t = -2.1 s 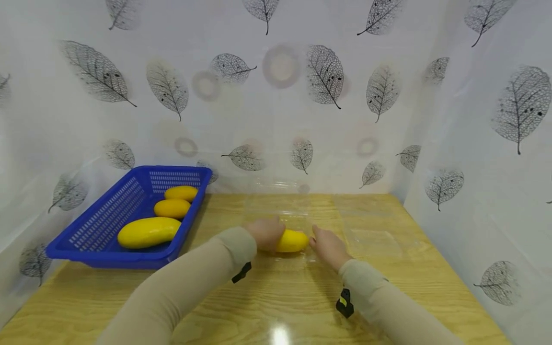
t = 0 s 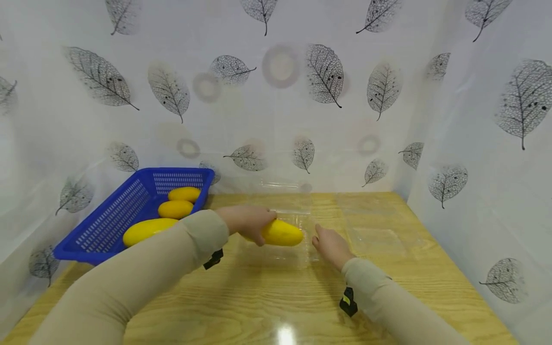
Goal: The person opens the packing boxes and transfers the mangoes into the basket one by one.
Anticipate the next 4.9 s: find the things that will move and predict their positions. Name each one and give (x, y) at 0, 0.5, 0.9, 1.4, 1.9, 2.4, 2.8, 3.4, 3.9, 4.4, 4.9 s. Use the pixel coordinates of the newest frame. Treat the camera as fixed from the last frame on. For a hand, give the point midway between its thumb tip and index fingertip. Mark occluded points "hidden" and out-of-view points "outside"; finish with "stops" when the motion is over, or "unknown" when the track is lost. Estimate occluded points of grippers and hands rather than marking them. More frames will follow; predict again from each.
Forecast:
large yellow mango: (275, 232) (266, 229) (257, 228) (246, 226) (236, 223) (224, 217) (208, 215) (188, 214) (174, 218) (157, 219) (144, 225)
left hand: (268, 234) (259, 231) (251, 230) (238, 228) (230, 223) (218, 217) (203, 216) (183, 213) (170, 219) (153, 221) (139, 226)

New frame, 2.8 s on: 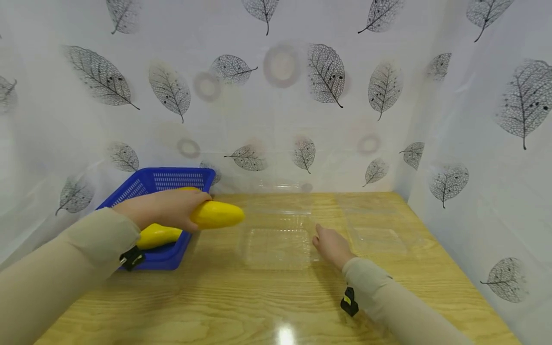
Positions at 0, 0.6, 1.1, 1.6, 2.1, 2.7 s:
large yellow mango: (210, 215) (189, 214) (175, 218) (159, 219) (145, 225) (143, 234)
left hand: (205, 216) (185, 213) (171, 219) (154, 221) (140, 226) (138, 233)

